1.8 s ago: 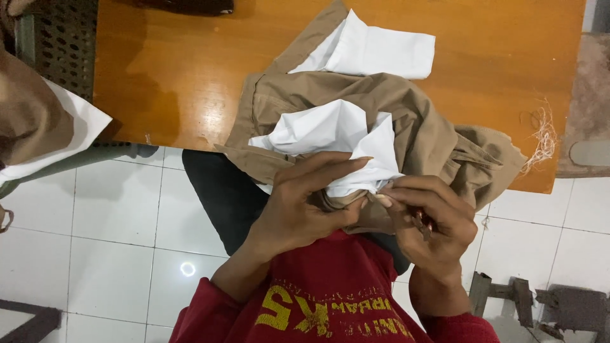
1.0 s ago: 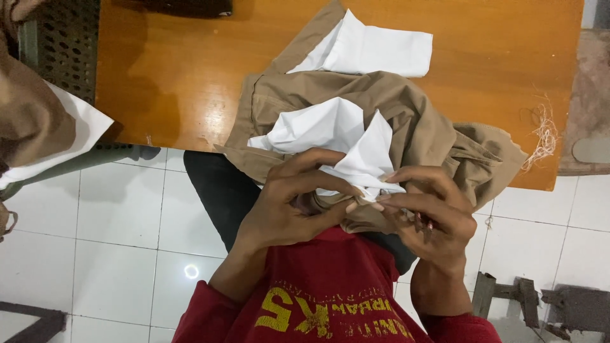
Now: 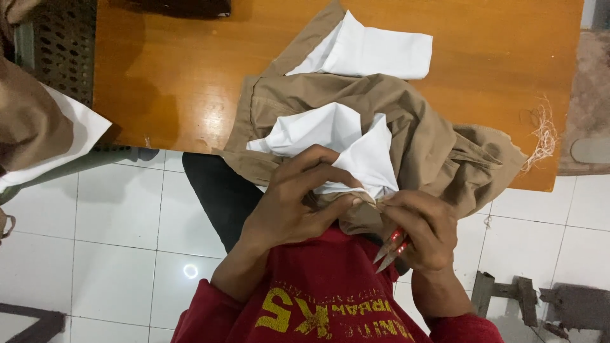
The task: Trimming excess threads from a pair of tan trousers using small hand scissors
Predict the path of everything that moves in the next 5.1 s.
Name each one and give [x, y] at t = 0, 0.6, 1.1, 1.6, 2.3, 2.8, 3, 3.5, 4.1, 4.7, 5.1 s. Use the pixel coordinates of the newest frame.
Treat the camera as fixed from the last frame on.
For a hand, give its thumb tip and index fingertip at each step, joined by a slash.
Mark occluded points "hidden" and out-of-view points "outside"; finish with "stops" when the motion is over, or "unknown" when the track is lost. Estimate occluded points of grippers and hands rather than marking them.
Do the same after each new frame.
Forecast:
small red-handled thread scissors: [394, 247] [410, 233] [411, 231] [415, 233] [416, 239] [412, 231] [419, 220] [420, 211] [416, 207] stops
left hand: [359, 199]/[357, 182] [361, 190]/[362, 195] [361, 191]/[361, 199] [358, 195]/[359, 200] [354, 194]/[363, 202] [359, 190]/[362, 197] [355, 190]/[356, 193] [352, 196]/[352, 187] [366, 217]/[361, 190] [359, 200]/[359, 189] [357, 196]/[355, 185]
right hand: [382, 216]/[388, 205] [373, 200]/[375, 194] [376, 202]/[371, 200] [386, 209]/[381, 207] [375, 209]/[378, 205] [395, 221]/[372, 200] [379, 203]/[380, 200] [376, 199]/[376, 185] [375, 191]/[369, 199] [368, 186]/[369, 195] [367, 183]/[369, 189]

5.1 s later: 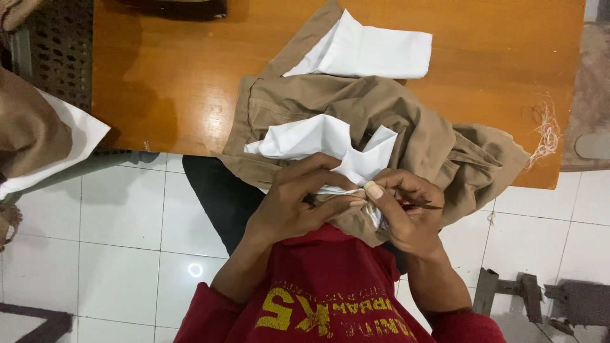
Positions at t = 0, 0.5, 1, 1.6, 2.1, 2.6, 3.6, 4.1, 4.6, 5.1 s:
small red-handled thread scissors: [416, 204] [398, 197] [384, 202] [378, 206] stops
left hand: [355, 198]/[353, 187] [352, 199]/[350, 190] [354, 201]/[354, 195] [354, 206]/[352, 202] [354, 209]/[351, 204] [355, 207]/[354, 206] stops
right hand: [366, 184]/[368, 190] [410, 195]/[384, 169] [389, 203]/[374, 184] [383, 206]/[368, 193] [384, 206]/[371, 198] [385, 206]/[370, 192] [386, 207]/[372, 194] [383, 203]/[372, 197] stops

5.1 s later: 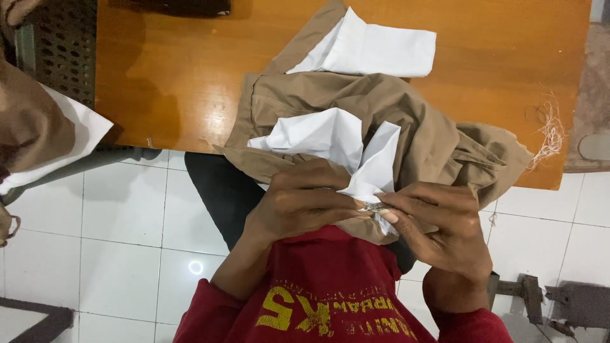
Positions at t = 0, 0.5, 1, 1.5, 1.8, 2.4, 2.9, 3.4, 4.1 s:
small red-handled thread scissors: [378, 207] [380, 208] [378, 206] [377, 209] [397, 210] [381, 202] [377, 205] [378, 206] [411, 214]
left hand: [360, 207]/[356, 208] [361, 208]/[356, 207] [362, 208]/[354, 207] [364, 209]/[357, 207] [361, 206]/[354, 203] [355, 201]/[351, 196] [355, 206]/[349, 204] [358, 207]/[351, 205] [348, 199]/[345, 193]

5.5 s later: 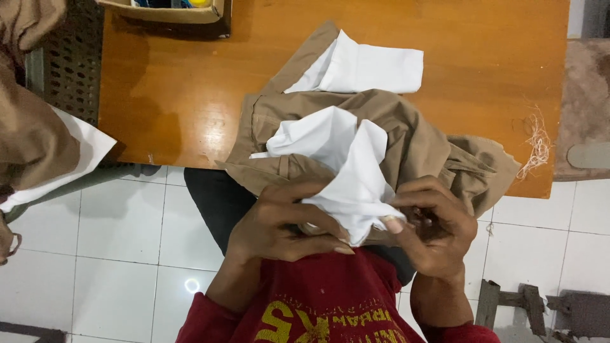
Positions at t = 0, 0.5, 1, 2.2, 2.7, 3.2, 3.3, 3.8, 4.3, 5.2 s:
small red-handled thread scissors: [419, 219] [404, 217] [430, 228] [410, 227] [405, 250] [417, 234] [417, 232] [407, 237] [430, 190] [446, 180]
left hand: [347, 242]/[340, 238] [315, 180]/[309, 168] [297, 183]/[295, 176] [326, 199]/[329, 203] [327, 210]/[326, 213] [314, 175]/[303, 159] [303, 158]/[297, 155] [281, 177]/[265, 184] [262, 195]/[247, 197] [244, 104]/[236, 100]
right hand: [386, 215]/[392, 198] [370, 209]/[378, 195] [396, 194]/[408, 199] [372, 214]/[382, 199] [389, 203]/[393, 212] [399, 186]/[394, 196] [399, 184]/[396, 196] [373, 248]/[376, 226] [396, 169]/[409, 158] [411, 158]/[433, 139]

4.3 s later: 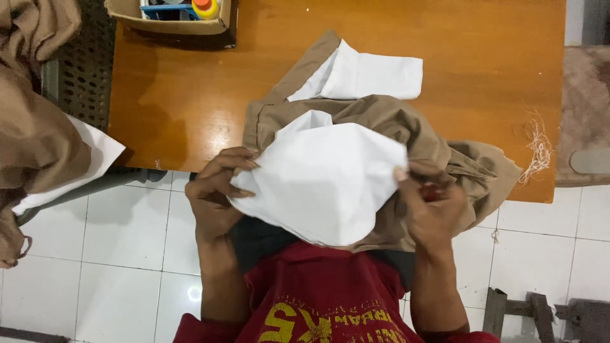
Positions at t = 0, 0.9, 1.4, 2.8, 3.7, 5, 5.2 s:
tan trousers with white pockets: [366, 157] [366, 157] [368, 154] [275, 153] [351, 159] [348, 171] [346, 172]
small red-handled thread scissors: [430, 192] [445, 183] [425, 195] [385, 204] [471, 180] [379, 213] [369, 211]
left hand: [265, 197]/[250, 199] [248, 110]/[241, 107] [275, 151]/[249, 155] [136, 66]/[144, 96] [291, 130]/[286, 139] [318, 187]/[329, 170] [327, 198]/[343, 183]
right hand: [396, 172]/[408, 161] [410, 161]/[432, 143] [401, 167]/[451, 147] [347, 197]/[366, 166] [447, 159]/[458, 147] [344, 192]/[349, 179] [334, 186]/[345, 175]

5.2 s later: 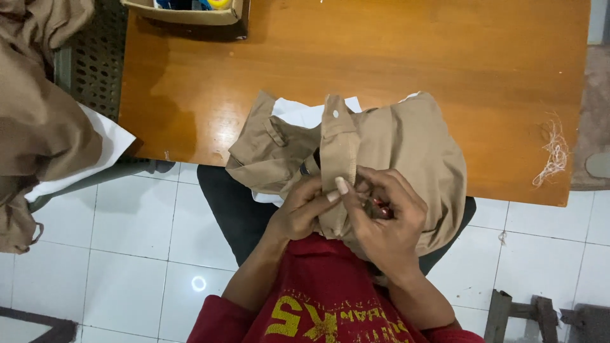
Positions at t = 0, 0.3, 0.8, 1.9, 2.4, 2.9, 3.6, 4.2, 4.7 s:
small red-handled thread scissors: [378, 207] [382, 213] [367, 229] [362, 207] [378, 196] [362, 207] [369, 207] [374, 193] [368, 212]
left hand: [335, 193]/[352, 178] [339, 198]/[356, 188] [331, 152]/[339, 153] [349, 152]/[328, 154] [343, 161]/[343, 153] [349, 164]/[335, 154] [346, 120]/[338, 105] [343, 133]/[336, 115] [329, 100]/[321, 88]
right hand: [343, 181]/[355, 169] [353, 178]/[362, 174] [357, 188]/[351, 192] [355, 173]/[353, 170] [359, 169]/[362, 168] [360, 172]/[350, 183] [339, 183]/[341, 177] [341, 172]/[343, 175] [337, 205]/[352, 180]

